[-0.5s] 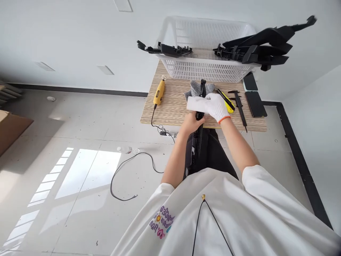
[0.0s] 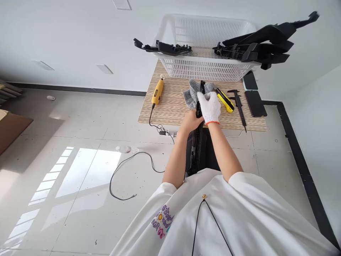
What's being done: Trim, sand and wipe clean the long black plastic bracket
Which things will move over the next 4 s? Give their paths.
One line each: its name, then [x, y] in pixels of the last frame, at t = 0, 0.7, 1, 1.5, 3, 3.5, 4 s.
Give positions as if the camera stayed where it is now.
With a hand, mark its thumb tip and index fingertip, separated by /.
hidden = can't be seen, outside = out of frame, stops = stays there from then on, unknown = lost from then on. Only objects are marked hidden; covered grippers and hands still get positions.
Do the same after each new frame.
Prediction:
long black plastic bracket: [197, 134] [199, 129] [198, 128] [198, 126] [197, 129] stops
white and gray-green sanding block: [206, 102] [212, 117] [211, 115] [216, 114] hidden [216, 103] [211, 95]
right hand: [201, 92]/[204, 99] [206, 130]/[207, 117] [206, 131]/[206, 114] [214, 122]/[216, 109] unknown

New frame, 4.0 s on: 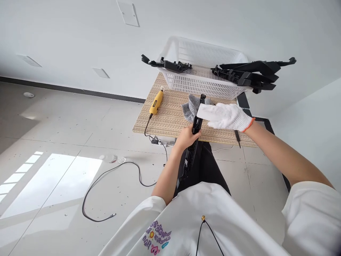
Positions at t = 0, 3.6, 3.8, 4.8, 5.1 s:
white and gray-green sanding block: [209, 112] hidden hidden [208, 104] [214, 107]
left hand: [201, 131]/[198, 132] [201, 131]/[195, 132] [200, 130]/[194, 131] stops

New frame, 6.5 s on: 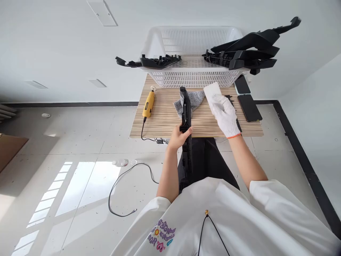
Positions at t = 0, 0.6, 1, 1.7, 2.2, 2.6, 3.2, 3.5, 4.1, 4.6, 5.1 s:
white and gray-green sanding block: [214, 97] [207, 99] [196, 116] [196, 111] [193, 117] [195, 110] [195, 114] [197, 112] [198, 115] [200, 114] [201, 113]
right hand: [206, 109]/[202, 105] [208, 107]/[202, 105] [203, 118]/[199, 117] [204, 109]/[201, 99] [198, 113]/[192, 105] [198, 112]/[194, 102] [199, 113]/[194, 105] [200, 113]/[196, 104] [201, 111]/[198, 104] [203, 113]/[200, 107] [204, 113]/[201, 107]

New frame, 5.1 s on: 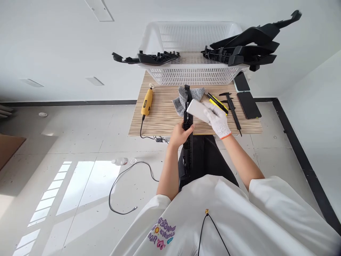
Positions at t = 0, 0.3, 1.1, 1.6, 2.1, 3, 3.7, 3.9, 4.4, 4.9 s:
white and gray-green sanding block: [200, 111] [199, 114] [196, 119] [196, 118] [197, 119] [200, 114] [192, 119] [196, 118] [201, 114] [199, 109]
right hand: [203, 111]/[200, 105] [203, 112]/[200, 106] [201, 113]/[199, 108] [202, 113]/[200, 108] [203, 112]/[201, 109] [204, 111]/[201, 109] [194, 131]/[194, 108] [194, 130]/[195, 109] [203, 118]/[202, 118] [199, 110]/[202, 117]

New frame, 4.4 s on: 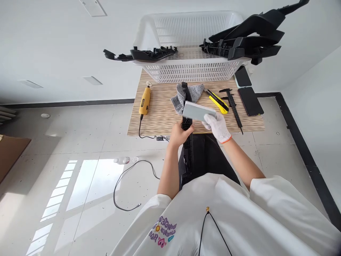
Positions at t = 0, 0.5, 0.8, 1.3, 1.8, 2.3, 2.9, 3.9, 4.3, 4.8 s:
white and gray-green sanding block: [199, 112] [197, 107] [189, 115] [193, 109] [197, 108] [198, 107] [193, 109] [195, 108] [186, 114] [187, 113]
right hand: [202, 116]/[201, 117] [198, 109]/[201, 115] [193, 111]/[199, 118] [195, 108]/[200, 116] [199, 106]/[204, 115] [201, 107]/[207, 115] [197, 107]/[203, 115] [198, 107]/[205, 115] [192, 109]/[198, 116] [194, 110]/[199, 116]

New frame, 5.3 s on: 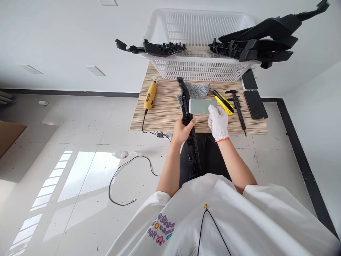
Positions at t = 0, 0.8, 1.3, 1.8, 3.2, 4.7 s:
white and gray-green sanding block: [203, 107] [204, 102] [200, 104] [201, 104] hidden [191, 110]

